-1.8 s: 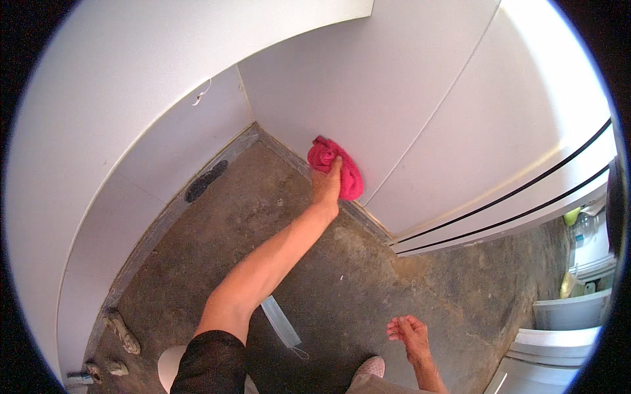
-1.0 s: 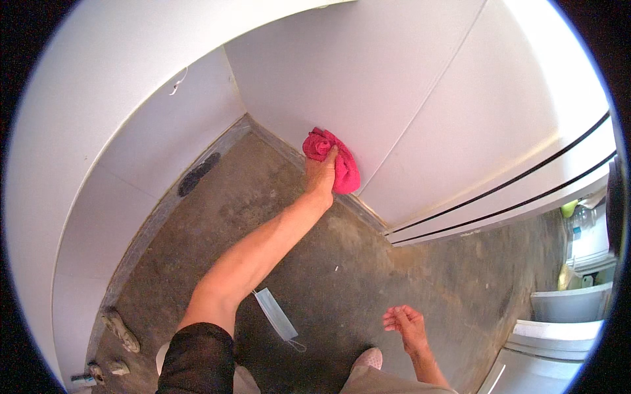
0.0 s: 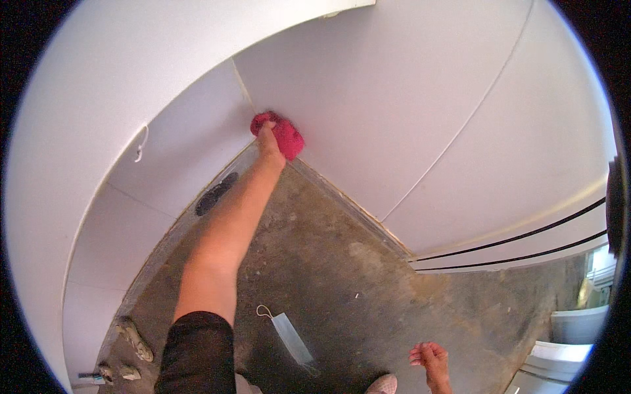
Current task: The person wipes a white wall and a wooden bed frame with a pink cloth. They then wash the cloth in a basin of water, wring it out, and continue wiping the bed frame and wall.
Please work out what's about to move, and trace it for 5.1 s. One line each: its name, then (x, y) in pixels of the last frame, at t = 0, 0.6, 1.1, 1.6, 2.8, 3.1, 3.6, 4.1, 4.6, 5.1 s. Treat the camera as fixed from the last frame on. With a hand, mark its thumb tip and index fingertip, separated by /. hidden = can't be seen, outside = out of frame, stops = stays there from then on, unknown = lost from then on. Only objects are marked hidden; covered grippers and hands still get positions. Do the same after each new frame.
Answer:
pink cloth: (280, 134) (300, 57) (374, 85) (320, 106) (355, 341) (336, 300) (391, 191) (379, 242) (392, 223) (414, 209)
left hand: (272, 118)/(276, 116) (273, 24)/(251, 25) (390, 108)/(354, 46) (331, 95)/(310, 86) (356, 338)/(364, 318) (336, 292)/(338, 279) (408, 210)/(368, 161) (383, 248)/(370, 211) (380, 237)/(393, 199) (398, 228)/(413, 185)
right hand: (424, 345)/(417, 348) (414, 334)/(406, 336) (409, 332)/(401, 335) (413, 331)/(404, 332) (365, 339)/(371, 321) (365, 301)/(365, 286) (390, 278)/(377, 276) (396, 282)/(386, 281) (395, 283)/(384, 282) (400, 284)/(389, 283)

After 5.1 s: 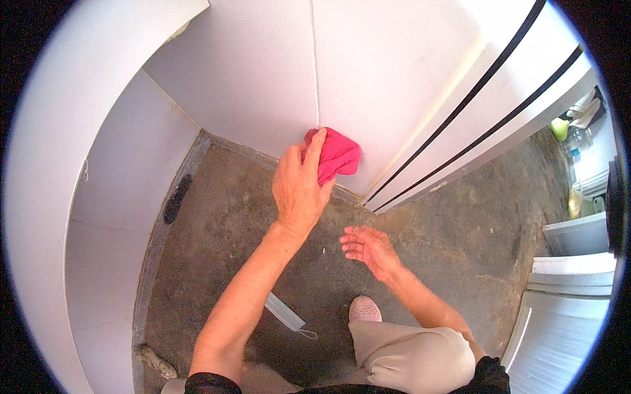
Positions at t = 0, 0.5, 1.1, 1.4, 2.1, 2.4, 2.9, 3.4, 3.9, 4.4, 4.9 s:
pink cloth: (334, 154) (331, 150) (339, 127) (325, 178) (289, 239) (237, 231) outside (84, 101) outside (60, 201) outside
left hand: (328, 176)/(322, 132) (325, 174)/(321, 135) (335, 156)/(328, 108) (325, 193)/(310, 161) (285, 260)/(256, 220) (224, 294)/(180, 238) (203, 362)/(188, 333) (213, 352)/(203, 326) (223, 360)/(214, 335) (242, 365)/(234, 336) (237, 366)/(230, 339)
right hand: (356, 229)/(346, 231) (354, 230)/(344, 232) (351, 232)/(342, 233) (353, 230)/(344, 232) (293, 247)/(287, 226) (244, 229)/(240, 192) (161, 10)/outside (108, 136)/(84, 72) (156, 7)/outside (94, 218)/(41, 194) unknown

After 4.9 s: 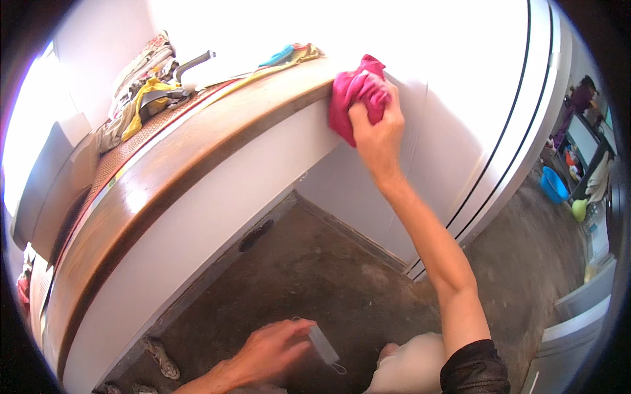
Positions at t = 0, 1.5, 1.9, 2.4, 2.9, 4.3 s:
pink cloth: (356, 98) (199, 257) (357, 133) (236, 288) (317, 171) (227, 211)
left hand: (305, 347)/(311, 323) (315, 348)/(321, 328) (313, 353)/(319, 334) (290, 327)/(285, 303) (264, 298)/(271, 280) (287, 302)/(292, 289)
right hand: (351, 104)/(363, 79) (205, 278)/(195, 268) (350, 133)/(366, 117) (248, 295)/(232, 265) (314, 178)/(320, 145) (237, 220)/(221, 183)

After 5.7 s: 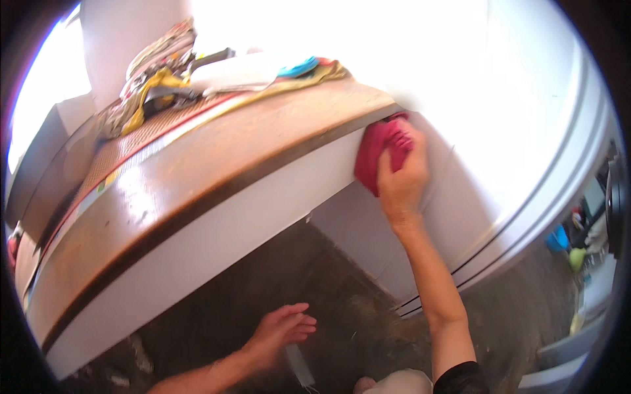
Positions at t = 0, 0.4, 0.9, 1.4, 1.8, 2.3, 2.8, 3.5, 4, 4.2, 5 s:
pink cloth: (382, 151) (240, 251) (292, 302) (359, 190) (362, 184) (238, 291) (169, 366) (213, 389) (217, 386) (219, 386) (229, 388)
small white stringy scrap: (310, 214) (310, 214) (310, 214) (310, 214) (310, 214) (310, 214) (310, 214) (300, 220) (293, 224) (296, 226) hidden
left hand: (301, 313)/(306, 306) (267, 344)/(270, 341) (256, 376)/(260, 367) outside outside outside (144, 389)/(175, 369) (188, 385)/(205, 371) (193, 382)/(209, 370) (194, 381)/(211, 369) (205, 383)/(219, 372)
right hand: (385, 147)/(403, 124) (244, 259)/(239, 234) (290, 280)/(283, 275) (351, 186)/(351, 167) (375, 159)/(358, 149) (255, 253)/(228, 245) (154, 345)/(162, 342) (306, 216)/(297, 213) (302, 219)/(295, 220) (303, 217)/(298, 218) (330, 217)/(338, 218)

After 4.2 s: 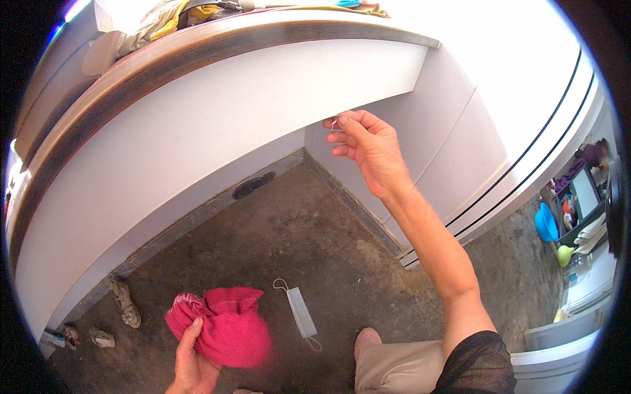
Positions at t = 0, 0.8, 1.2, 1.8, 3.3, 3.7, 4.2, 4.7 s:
pink cloth: (223, 326) (234, 328) (226, 318) (310, 96) (56, 290) (137, 209) (51, 293) (144, 211)
left hand: (194, 319)/(212, 306) (208, 321)/(222, 309) (215, 319)/(215, 302) (177, 314)/(216, 290) (158, 299)/(173, 289) (170, 313)/(188, 296) (151, 295)/(167, 286) (170, 298)/(186, 285)
right hand: (344, 115)/(336, 119) (353, 139)/(359, 143) (293, 240)/(278, 191) (342, 118)/(358, 66) (64, 309)/(51, 300) (155, 202)/(123, 191) (58, 301)/(45, 291) (169, 193)/(141, 186)

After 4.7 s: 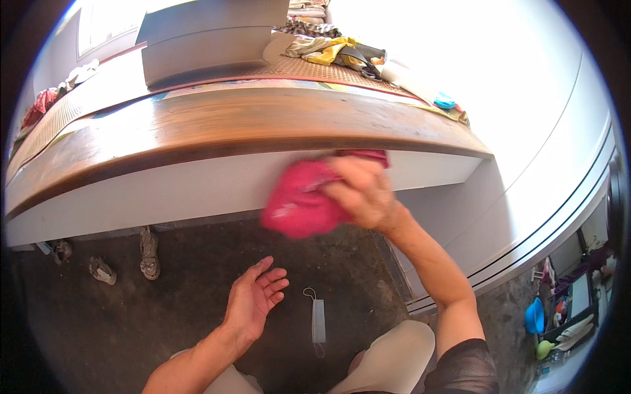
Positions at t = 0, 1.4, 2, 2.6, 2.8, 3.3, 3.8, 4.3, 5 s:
pink cloth: (311, 195) (86, 292) (35, 238) (33, 235) (64, 228) (68, 227) (57, 231) (53, 231) (71, 233)
left hand: (259, 265)/(271, 260) (96, 302)/(105, 273) (39, 228)/(35, 229) (37, 221)/(33, 225) (73, 223)/(61, 220) (76, 222)/(61, 217) (68, 225)/(60, 223) (63, 224)/(55, 222) (78, 226)/(68, 223)
right hand: (331, 193)/(328, 181) (109, 303)/(76, 281) (295, 93)/(283, 72) (289, 99)/(275, 72) stops

